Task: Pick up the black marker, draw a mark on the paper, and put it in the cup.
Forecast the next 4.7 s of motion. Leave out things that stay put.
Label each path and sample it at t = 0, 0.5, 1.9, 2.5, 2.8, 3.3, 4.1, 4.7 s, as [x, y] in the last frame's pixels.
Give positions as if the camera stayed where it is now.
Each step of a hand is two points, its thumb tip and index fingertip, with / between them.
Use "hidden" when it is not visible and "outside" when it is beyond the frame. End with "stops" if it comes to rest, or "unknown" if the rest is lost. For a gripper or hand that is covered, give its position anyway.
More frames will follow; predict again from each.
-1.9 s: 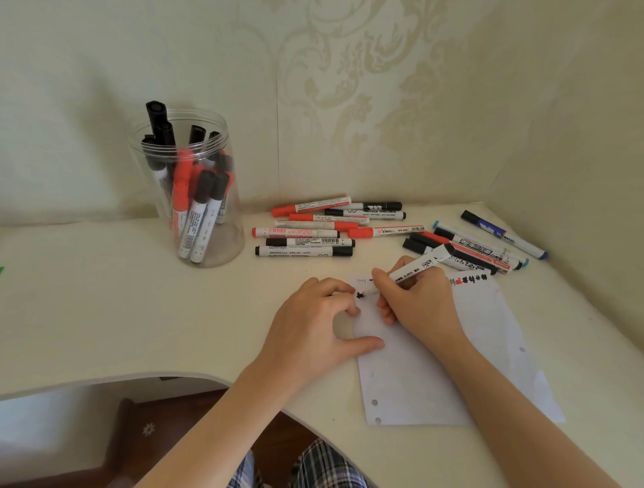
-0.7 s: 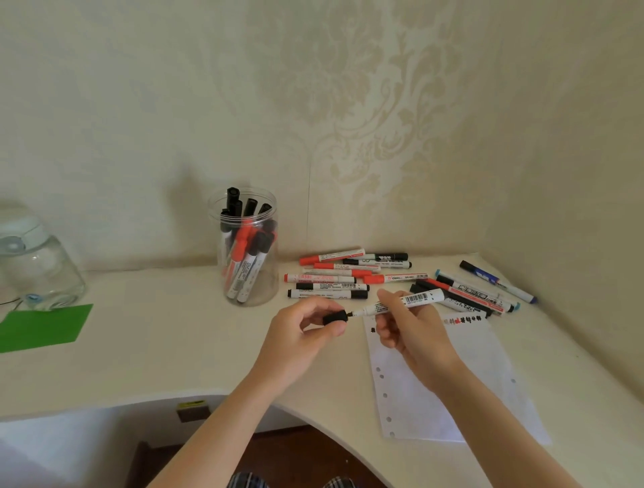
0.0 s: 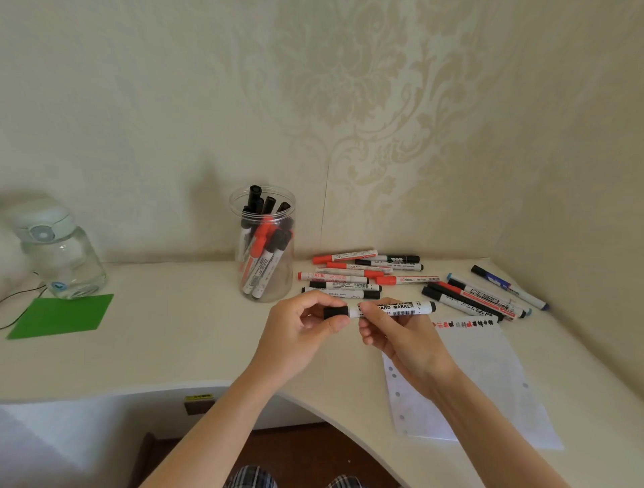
black-capped whiteboard marker: [379, 309] [365, 298] [271, 207] stops
black-capped whiteboard marker: [341, 293] hidden [337, 294] [406, 290] [410, 301] [424, 304] [447, 296] [435, 299]
left hand: [345, 321]/[345, 306] [347, 295]/[347, 291] [308, 241]/[311, 234] [385, 309]/[383, 297] [387, 311]/[389, 316] [408, 314]/[410, 318] [396, 343]/[394, 334] [404, 346]/[403, 339]
right hand: [362, 307]/[356, 314] [354, 291]/[339, 297] [352, 295]/[353, 287] [375, 293]/[373, 298] [384, 296]/[385, 316] [403, 299]/[407, 318] [424, 290]/[415, 295] [403, 306]/[404, 314]

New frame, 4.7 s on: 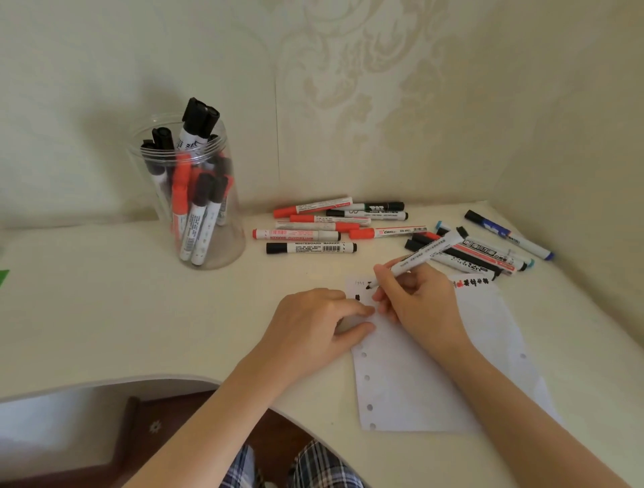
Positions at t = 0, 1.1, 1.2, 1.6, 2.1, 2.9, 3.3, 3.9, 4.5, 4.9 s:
black-capped whiteboard marker: [419, 258] [414, 269] [414, 270] [414, 270] [427, 264] [392, 275] [378, 274] [350, 277] [162, 169] [92, 93]
left hand: [377, 319]/[378, 307] [376, 322]/[376, 309] [374, 323]/[377, 310] [374, 322]/[375, 309] [330, 288]/[335, 295] [320, 299]/[324, 278] [326, 286]/[325, 268] [299, 289]/[296, 266] [79, 132]/[78, 110] [35, 40]/[27, 6]
right hand: [378, 266]/[380, 276] [373, 279]/[376, 300] [374, 280]/[378, 299] [374, 280]/[377, 302] [384, 261]/[385, 285] [361, 267]/[351, 284] [353, 264]/[339, 287] [319, 265]/[306, 286] [283, 251]/[300, 226] [318, 231]/[318, 222]

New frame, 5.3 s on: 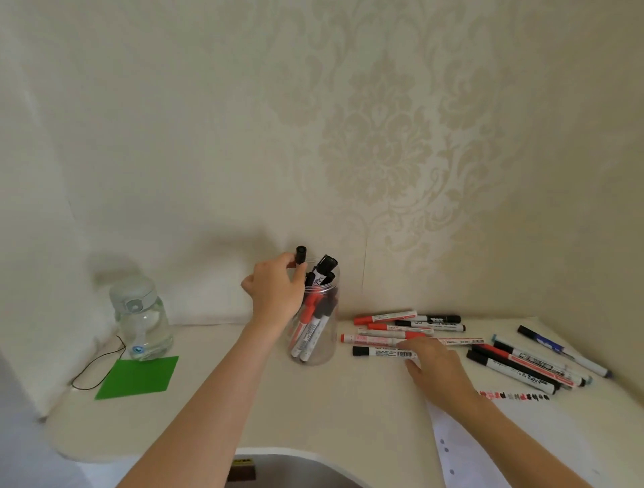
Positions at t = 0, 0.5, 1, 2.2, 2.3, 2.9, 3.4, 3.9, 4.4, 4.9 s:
black-capped whiteboard marker: [300, 268] [301, 277] [294, 283] stops
black-capped whiteboard marker: [386, 352] [388, 343] [425, 360] [476, 394] [474, 394] [475, 389] [468, 391] [471, 398] [470, 411] [502, 380]
left hand: [299, 258]/[298, 255] [301, 270]/[305, 247] [409, 370]/[411, 347] [468, 399]/[469, 399] [467, 400]/[467, 401] [459, 399]/[463, 402] [458, 401]/[446, 403] [459, 407]/[456, 412] [458, 419]/[465, 408] [430, 399]/[425, 384]
right hand: [407, 356]/[396, 339] [399, 345]/[395, 336] [420, 362]/[422, 356] [462, 383]/[479, 398] [460, 381]/[477, 399] [462, 383]/[478, 397] [460, 383]/[467, 399] [454, 378]/[483, 404] [458, 391]/[483, 416] [489, 362]/[470, 371]

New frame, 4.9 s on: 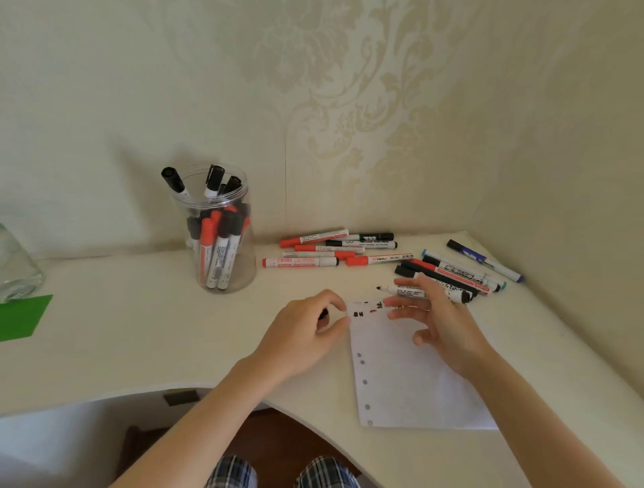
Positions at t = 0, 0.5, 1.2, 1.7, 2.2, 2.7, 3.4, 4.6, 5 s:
black-capped whiteboard marker: [425, 293] [421, 288] [405, 292] [407, 291] [405, 292] [417, 288] [407, 285] [363, 281] [247, 247]
left hand: [349, 317]/[345, 303] [377, 322]/[367, 304] [373, 322]/[364, 305] [374, 322]/[364, 305] [373, 322]/[364, 306] [345, 298]/[344, 293] [336, 303]/[341, 287] [329, 292]/[327, 272] [223, 235]/[223, 223]
right hand: [412, 276]/[393, 287] [390, 280]/[398, 302] [374, 294]/[386, 309] [376, 296]/[389, 310] [374, 298]/[388, 311] [381, 283]/[389, 295] [384, 272]/[401, 292] [342, 264]/[340, 277] [292, 265]/[299, 265]

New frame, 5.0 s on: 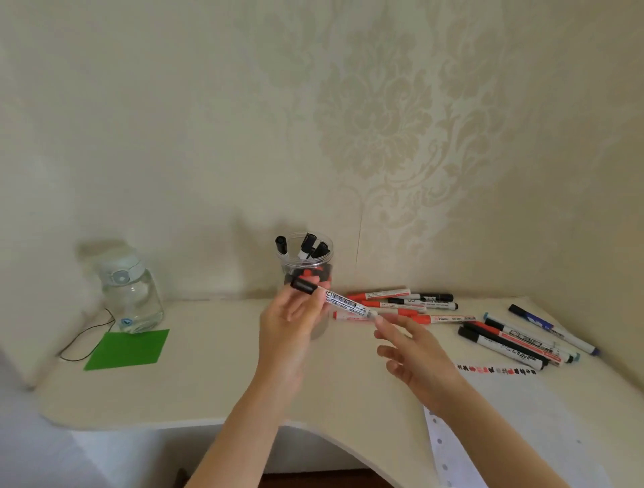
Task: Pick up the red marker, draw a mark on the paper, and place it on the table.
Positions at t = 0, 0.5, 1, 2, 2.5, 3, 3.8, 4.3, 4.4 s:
black-capped whiteboard marker: [336, 300] [283, 214] [295, 241] hidden hidden hidden hidden hidden hidden
white marker with red label: [360, 316] [365, 315] [364, 316] [472, 338] [468, 349] [498, 348] [478, 353] stops
left hand: [325, 290]/[321, 280] [287, 198]/[282, 176] [299, 230]/[304, 214] [445, 339]/[445, 342] [449, 355]/[425, 364] [458, 386]/[433, 347] [452, 389]/[433, 355] stops
right hand: [373, 318]/[373, 318] [378, 317]/[379, 304] [376, 324]/[375, 310] [439, 319]/[456, 344] [445, 340]/[464, 355] [464, 346]/[470, 355] [447, 352]/[454, 364] stops

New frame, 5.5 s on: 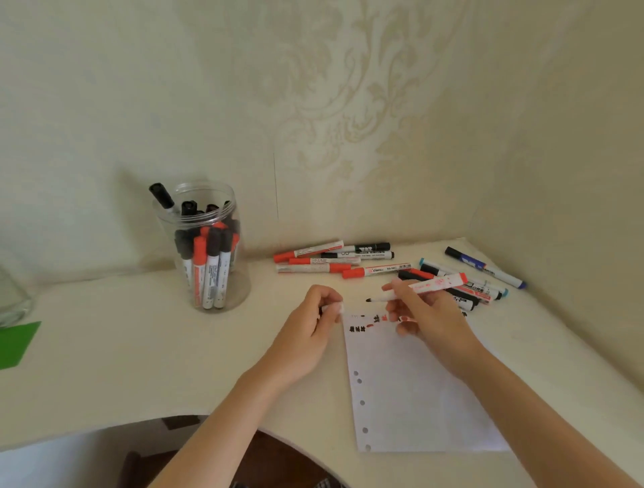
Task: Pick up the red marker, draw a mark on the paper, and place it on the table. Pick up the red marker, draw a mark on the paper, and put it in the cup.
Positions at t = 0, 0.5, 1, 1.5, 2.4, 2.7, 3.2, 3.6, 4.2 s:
white marker with red label: [419, 288] [398, 299] [400, 306] [396, 310] [445, 276] [444, 274] [453, 282] stops
red-capped marker: [314, 268] [314, 268] [314, 268] [314, 268] [314, 268] [320, 266] [316, 271] [331, 266] [401, 309]
left hand: [336, 305]/[341, 304] [348, 304]/[355, 296] [353, 299]/[362, 288] [355, 308]/[361, 299] [335, 293]/[343, 276] [305, 280]/[316, 259] [301, 274]/[302, 259] [324, 275]/[324, 271] [371, 316]/[372, 315]
right hand: [391, 284]/[381, 292] [382, 283]/[366, 302] [372, 285]/[358, 299] [377, 288]/[362, 305] [455, 281]/[453, 275] [448, 286]/[446, 269] [411, 302]/[408, 288] [360, 305]/[354, 258] [364, 306]/[376, 317]

